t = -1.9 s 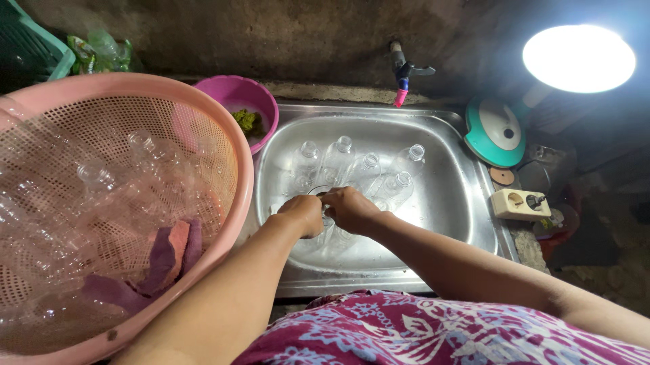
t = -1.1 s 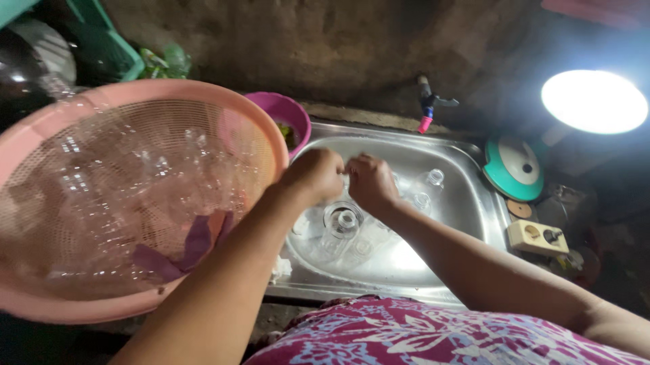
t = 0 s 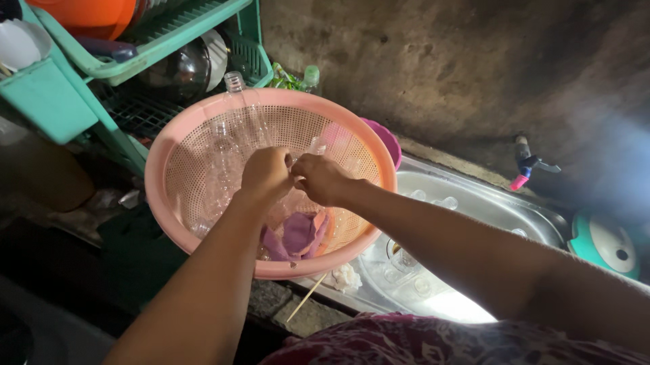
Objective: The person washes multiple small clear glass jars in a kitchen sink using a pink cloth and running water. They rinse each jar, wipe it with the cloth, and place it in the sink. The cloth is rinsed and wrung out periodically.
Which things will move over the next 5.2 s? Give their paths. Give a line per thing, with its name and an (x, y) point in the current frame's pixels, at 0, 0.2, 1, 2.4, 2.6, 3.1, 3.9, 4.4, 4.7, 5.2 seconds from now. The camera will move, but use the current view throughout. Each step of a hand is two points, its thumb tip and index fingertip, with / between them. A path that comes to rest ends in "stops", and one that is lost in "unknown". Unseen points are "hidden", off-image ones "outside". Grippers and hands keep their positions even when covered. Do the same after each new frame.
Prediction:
clear plastic bottle: (284, 193) (289, 195) (402, 132) (580, 283) (550, 296) (511, 296) (497, 303) (491, 300) stops
left hand: (296, 174)/(286, 167) (306, 178)/(294, 166) (432, 103)/(416, 75) (599, 262)/(618, 260) (570, 283)/(582, 279) (532, 299)/(535, 293) (514, 305)/(513, 302) (517, 295)/(516, 278) (488, 240)/(488, 228) (275, 167)/(265, 152)
right hand: (296, 187)/(294, 178) (302, 179)/(300, 172) (427, 96)/(433, 89) (620, 265)/(632, 253) (588, 280)/(597, 267) (548, 296)/(546, 280) (531, 304)/(528, 287) (523, 305)/(518, 280) (503, 243)/(499, 231) (342, 191)/(340, 153)

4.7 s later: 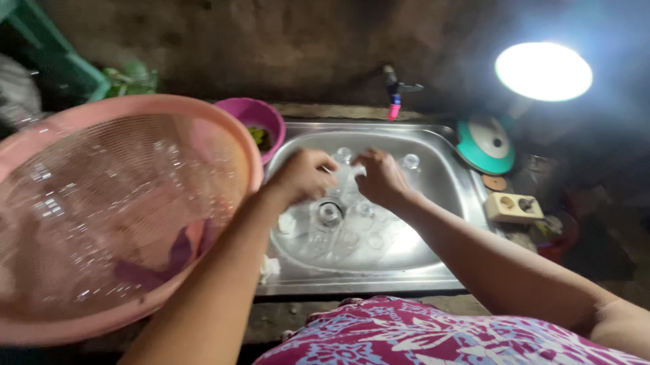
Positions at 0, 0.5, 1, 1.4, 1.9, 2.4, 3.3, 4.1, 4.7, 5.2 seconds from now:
clear plastic bottle: hidden (65, 245) (52, 249) (71, 205) (237, 134) (322, 154) (305, 201) (288, 209) (283, 211) (283, 211)
left hand: (335, 182)/(336, 169) (64, 197)/(45, 184) (50, 207)/(44, 196) (96, 132)/(56, 93) (269, 60)/(240, 22) (351, 115)/(343, 89) (309, 189)/(308, 177) (291, 210)/(281, 204) (273, 219)/(260, 210) (268, 216)/(252, 205)
right hand: (359, 176)/(354, 165) (161, 194)/(138, 152) (112, 219)/(89, 181) (84, 190)/(84, 131) (249, 85)/(244, 53) (340, 122)/(340, 99) (315, 189)/(310, 173) (298, 206)/(296, 188) (287, 192)/(283, 187) (260, 218)/(258, 222)

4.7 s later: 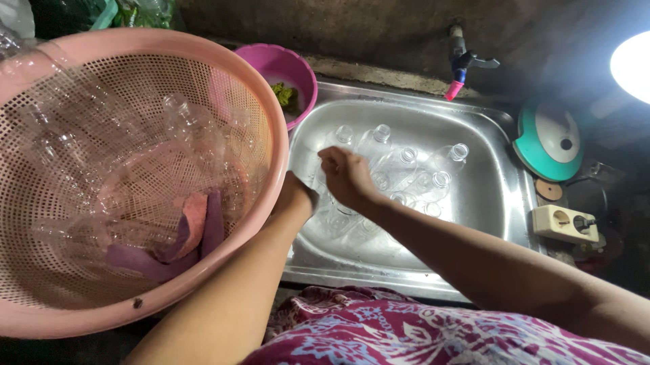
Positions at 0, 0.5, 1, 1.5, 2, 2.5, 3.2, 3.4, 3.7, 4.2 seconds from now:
clear plastic bottle: hidden hidden hidden hidden hidden (217, 165) (216, 162) (218, 159) (246, 84) (407, 97)
left hand: (307, 189)/(293, 177) (304, 185)/(286, 171) (298, 186)/(280, 168) (332, 121)/(333, 99) (186, 75)/(179, 63) (213, 130)/(205, 115) (242, 169)/(202, 140) (235, 157)/(205, 133) (266, 99)/(225, 58) (451, 89)/(445, 20)
right hand: (327, 163)/(323, 156) (289, 185)/(286, 188) (287, 172)/(280, 176) (287, 182)/(274, 184) (287, 86)/(280, 74) (223, 125)/(220, 97) (211, 138)/(210, 108) (211, 139)/(209, 104) (244, 61)/(229, 14) (422, 35)/outside

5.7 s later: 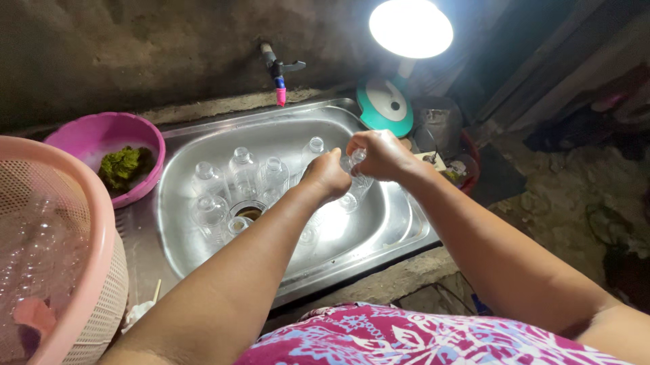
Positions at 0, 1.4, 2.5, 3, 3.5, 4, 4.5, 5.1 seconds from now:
clear plastic bottle: (356, 177) (331, 194) hidden hidden (342, 204) stops
clear plastic bottle: hidden hidden (38, 244) (5, 251) outside (226, 140) (281, 114) (283, 127)
left hand: (344, 174)/(337, 146) (324, 191)/(330, 170) (47, 258)/(4, 246) (53, 244)/outside (29, 168)/outside (245, 176)/(198, 115) (268, 141)/(258, 95) (275, 148)/(272, 121)
right hand: (356, 173)/(351, 152) (339, 186)/(328, 172) (38, 292)/(13, 262) (18, 244)/(22, 194) outside (217, 127)/(209, 76) (280, 101)/(276, 69) (289, 123)/(278, 103)

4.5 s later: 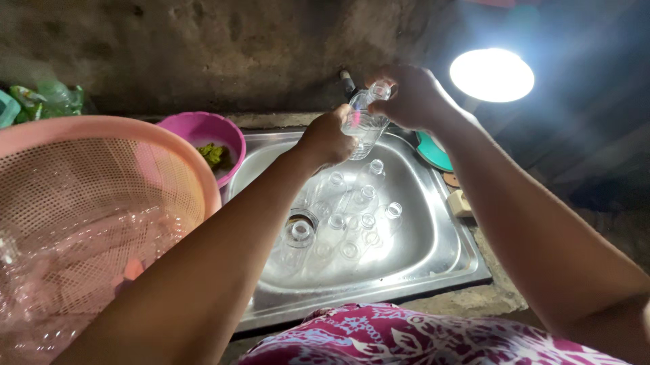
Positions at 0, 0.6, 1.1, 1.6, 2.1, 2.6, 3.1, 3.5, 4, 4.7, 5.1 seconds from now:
clear plastic bottle: (366, 122) (348, 142) (347, 164) (344, 170) (343, 168) (340, 168) stops
clear plastic bottle: hidden hidden hidden hidden hidden hidden (168, 270) (168, 273) (132, 253) (318, 96) (417, 137)
left hand: (349, 143)/(344, 104) (340, 154)/(338, 131) (342, 161)/(343, 142) (341, 170)/(338, 156) (341, 169)/(336, 160) (279, 124)/(280, 113) (175, 234)/(171, 225) (182, 242)/(173, 233) (139, 232)/(139, 222) (300, 60)/(315, 77) (401, 112)/(394, 122)
right hand: (369, 110)/(369, 83) (359, 134)/(352, 115) (356, 153)/(346, 139) (350, 159)/(340, 145) (348, 162)/(339, 145) (295, 133)/(290, 127) (171, 226)/(151, 210) (187, 248)/(171, 234) (158, 246)/(119, 212) (320, 111)/(320, 73) (418, 134)/(424, 106)

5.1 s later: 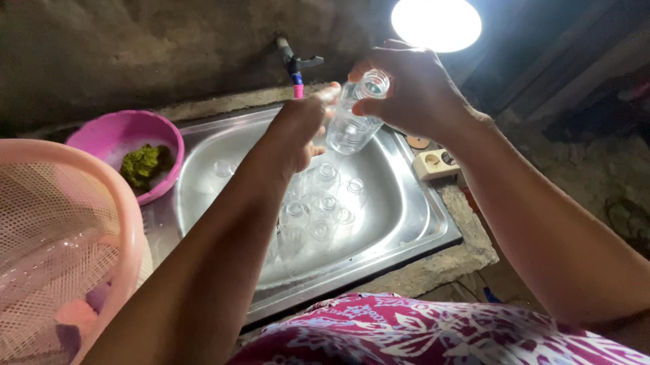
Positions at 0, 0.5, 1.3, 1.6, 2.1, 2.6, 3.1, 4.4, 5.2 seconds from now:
clear plastic bottle: (356, 114) (388, 122) (369, 147) (366, 153) (358, 163) (357, 162) hidden (304, 202) (304, 202)
pink and purple cloth: (81, 316) (81, 316) (81, 316) (81, 316) (81, 316) (81, 316) (81, 316) (72, 354) (60, 360)
left hand: (335, 86)/(333, 96) (382, 111)/(389, 88) (351, 150)/(364, 135) (348, 159)/(356, 142) (346, 167)/(350, 155) (347, 166)/(348, 155) (317, 127)/(316, 111) outside outside
right hand: (355, 112)/(357, 77) (393, 117)/(392, 86) (379, 145)/(367, 131) (371, 155)/(363, 138) (363, 165)/(356, 150) (362, 166)/(352, 147) (324, 120)/(309, 98) (77, 356)/(48, 340) outside/(58, 350)

